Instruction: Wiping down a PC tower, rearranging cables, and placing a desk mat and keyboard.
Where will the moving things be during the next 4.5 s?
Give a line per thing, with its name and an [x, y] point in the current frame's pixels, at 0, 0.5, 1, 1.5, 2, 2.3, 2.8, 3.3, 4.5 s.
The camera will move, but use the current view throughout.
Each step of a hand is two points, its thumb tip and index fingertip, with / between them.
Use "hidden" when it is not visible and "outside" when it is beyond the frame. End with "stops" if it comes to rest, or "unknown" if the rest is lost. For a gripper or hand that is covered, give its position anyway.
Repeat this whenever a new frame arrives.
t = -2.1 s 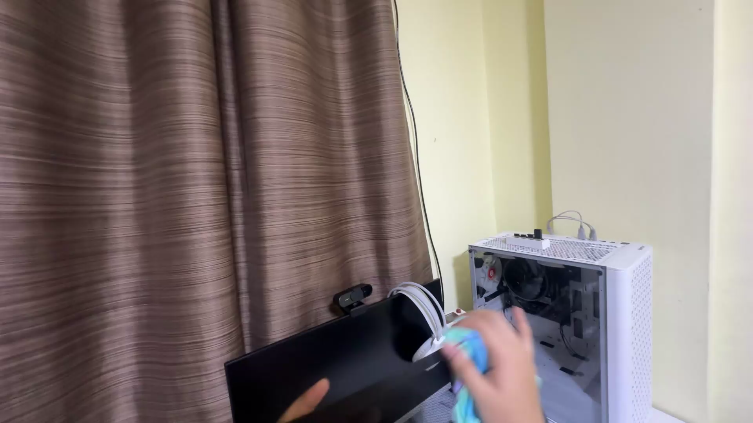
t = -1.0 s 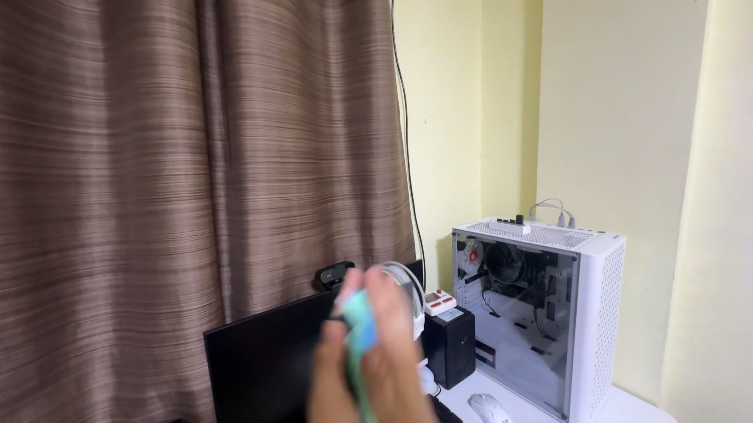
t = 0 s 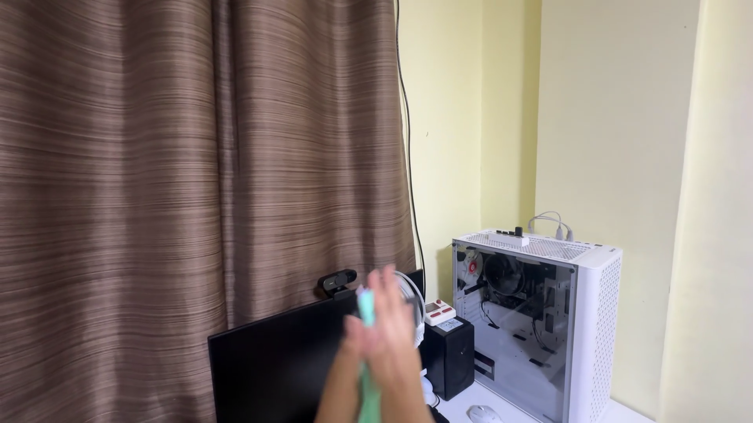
teal, blue and purple cleaning cloth: [368, 352] [424, 339] [402, 341] [398, 355] [395, 367] [412, 375] [437, 350] [541, 356] [574, 254]
black mesh dust filter: [406, 335] [366, 362] [487, 391] [433, 373] [423, 376] [369, 372] [368, 352] [410, 345] [518, 263]
left hand: [348, 327]/[378, 317] [304, 328]/[367, 308] [384, 365]/[384, 344] [333, 344]/[358, 327] [330, 347]/[364, 331] [327, 334]/[360, 331] [301, 304]/[333, 297] [343, 300]/[365, 298] [531, 255]/[528, 256]
right hand: [366, 323]/[378, 279] [420, 293]/[412, 302] [417, 296]/[417, 289] unknown

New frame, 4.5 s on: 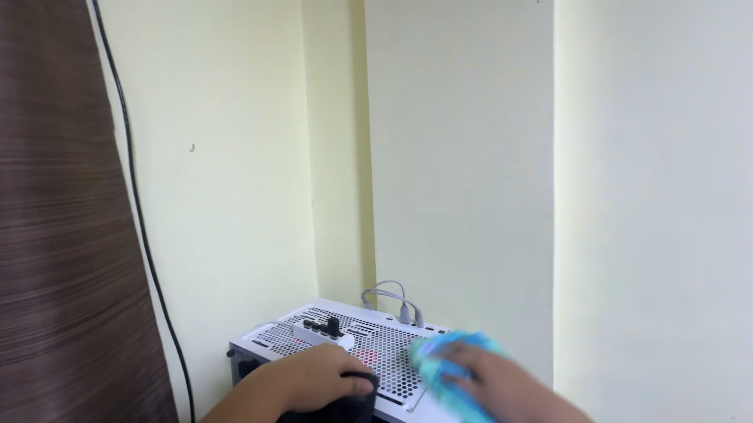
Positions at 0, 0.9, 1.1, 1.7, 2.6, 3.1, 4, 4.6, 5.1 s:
teal, blue and purple cleaning cloth: [447, 370] [436, 381] [468, 352] [482, 340] [467, 355] [418, 367] [348, 317] [349, 312] [370, 315]
black mesh dust filter: [347, 405] [352, 404] [357, 404] outside [237, 422] [241, 375] [249, 384] [240, 395] [229, 400]
small white keypad with black keys and knob: [322, 334] [322, 334] [322, 334] [322, 334] [322, 334] [336, 334] [327, 293] [323, 311] [316, 314]
left hand: [368, 389]/[372, 381] [371, 393]/[383, 383] [373, 392]/[385, 378] [308, 413]/[309, 403] [302, 353]/[301, 325] [304, 341]/[314, 315] [307, 313]/[308, 286] [296, 329]/[296, 301] [289, 329]/[293, 302]
right hand: [440, 384]/[424, 359] [450, 402]/[425, 379] [464, 358]/[458, 346] [476, 334]/[466, 315] [463, 345]/[441, 335] [433, 372]/[420, 354] [362, 255]/[335, 271] [343, 256]/[324, 294] [363, 259]/[344, 290]

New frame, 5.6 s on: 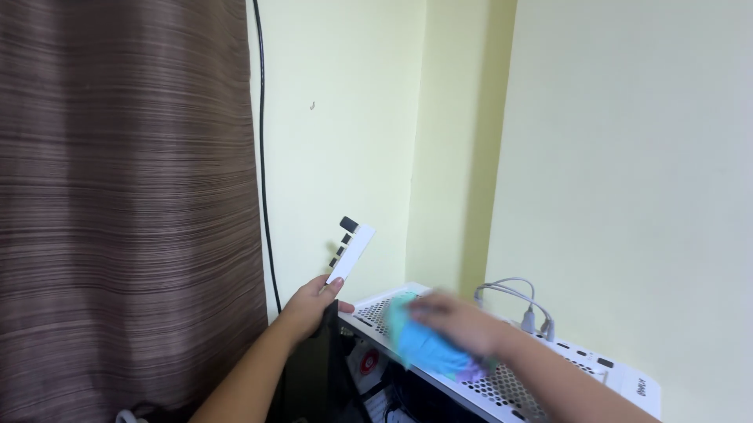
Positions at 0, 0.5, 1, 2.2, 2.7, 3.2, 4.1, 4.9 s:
teal, blue and purple cleaning cloth: [424, 341] [374, 345] [409, 298] [381, 309] [370, 330] [449, 374] [463, 352] [417, 300]
black mesh dust filter: [315, 374] [330, 374] [327, 376] [310, 360] [313, 367] [303, 383] [303, 373] [301, 397]
small white keypad with black keys and knob: [349, 253] [319, 248] [326, 248] [276, 234] [285, 237] [328, 245] [324, 259] [333, 256]
left hand: [342, 279]/[342, 280] [324, 275]/[327, 276] [324, 274]/[326, 280] [285, 257]/[294, 270] [294, 260]/[301, 272] [320, 274]/[316, 279] [317, 284]/[321, 293] [327, 280]/[326, 294]
right hand: [420, 310]/[413, 308] [345, 333]/[334, 318] [397, 284]/[409, 281] [358, 295]/[366, 302] [344, 328]/[343, 306] [458, 406]/[410, 333] [455, 355]/[446, 333] [407, 307]/[391, 295]

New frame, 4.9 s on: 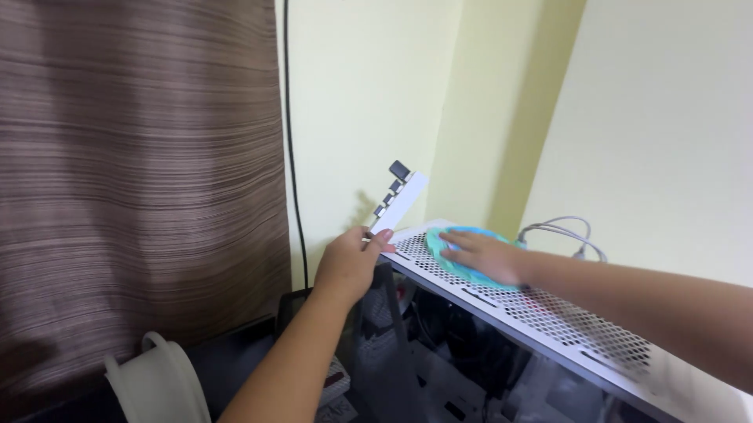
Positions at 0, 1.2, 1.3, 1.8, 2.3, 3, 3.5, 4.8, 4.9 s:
teal, blue and purple cleaning cloth: [468, 255] outside outside outside [701, 331] outside [732, 195] [670, 379] [663, 365]
black mesh dust filter: [359, 352] [483, 417] [486, 412] [560, 343] [563, 336] [560, 275] [589, 226] [517, 308] [515, 309]
small white keypad with black keys and knob: [395, 204] [316, 112] [306, 108] [349, 123] [366, 165] [374, 170] [350, 169] [415, 210] [413, 212]
left hand: [386, 231]/[380, 246] [332, 137]/[339, 176] [322, 136]/[326, 171] [364, 146]/[361, 182] [375, 188]/[370, 215] [377, 192]/[372, 222] [355, 193]/[352, 223] [407, 238]/[382, 249] [404, 239]/[381, 249]
right hand: [458, 263]/[438, 248] [636, 393]/[580, 358] [661, 410]/[607, 379] [705, 293]/[701, 276] [642, 305]/[654, 291] [703, 233]/[705, 237] [681, 144]/[669, 153] [583, 351]/[603, 315] [581, 336]/[630, 330]

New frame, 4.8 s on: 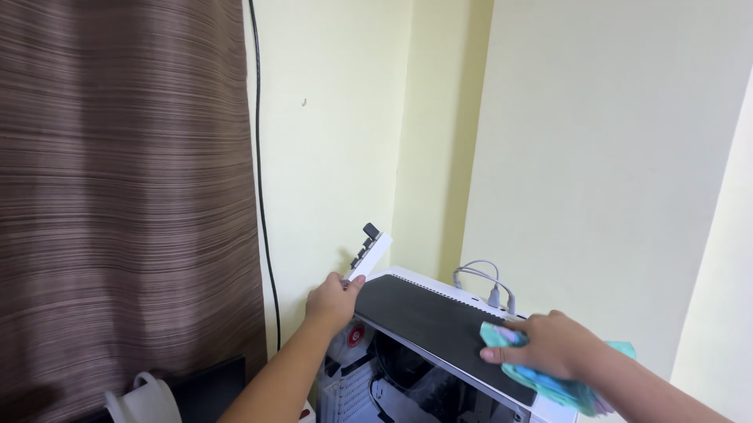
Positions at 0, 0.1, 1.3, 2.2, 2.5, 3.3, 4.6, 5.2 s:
teal, blue and purple cleaning cloth: [547, 374] [550, 366] [553, 342] [544, 230] [542, 317] [536, 330] [571, 343] [568, 363]
black mesh dust filter: [445, 329] [447, 331] [451, 328] [444, 250] [455, 315] [447, 326] [442, 327] [438, 322]
small white keypad with black keys and knob: [368, 255] [367, 257] [332, 242] [273, 226] [303, 240] [355, 248] [358, 257] [361, 255]
left hand: [362, 278]/[344, 288] [360, 279]/[342, 288] [332, 260]/[330, 275] [289, 246]/[294, 257] [315, 261]/[322, 272] [347, 272]/[343, 284] stops
right hand: [485, 357]/[509, 331] [492, 347]/[532, 342] [516, 320]/[525, 308] [502, 205]/[509, 212] [501, 297]/[517, 297] [498, 318]/[511, 305] [537, 335]/[536, 321] [532, 335]/[519, 329]

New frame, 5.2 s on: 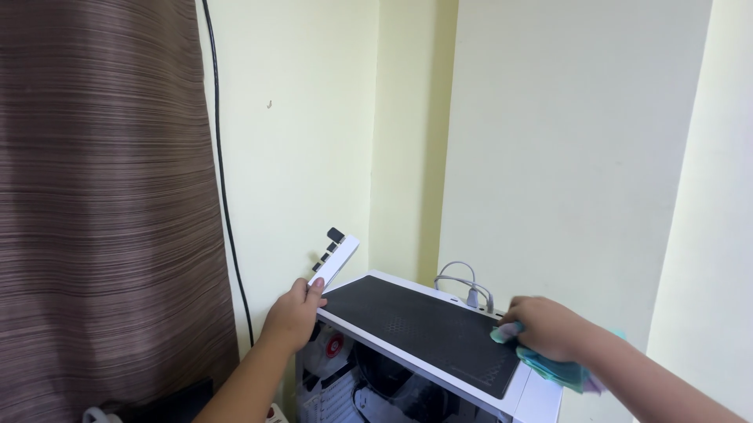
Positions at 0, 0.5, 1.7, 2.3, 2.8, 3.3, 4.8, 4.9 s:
teal, blue and purple cleaning cloth: [553, 362] [412, 303] [457, 317] [459, 315] [456, 313] [454, 314] [348, 288] [347, 284]
small white keypad with black keys and knob: [333, 261] [337, 256] [387, 270] [398, 265] [401, 266] [404, 268] [415, 265] [415, 265]
left hand: [319, 279]/[316, 297] [324, 279]/[324, 298] [361, 273]/[365, 263] [367, 268]/[377, 257] [371, 272]/[388, 255] [374, 271]/[393, 260] [262, 284]/[269, 241] [280, 282]/[281, 261]
right hand: [516, 335]/[502, 329] [390, 289]/[387, 281] [432, 308]/[418, 295] [434, 307]/[417, 293] [433, 307]/[416, 293] [430, 299]/[412, 285] [339, 287]/[343, 269] [339, 283]/[344, 268]

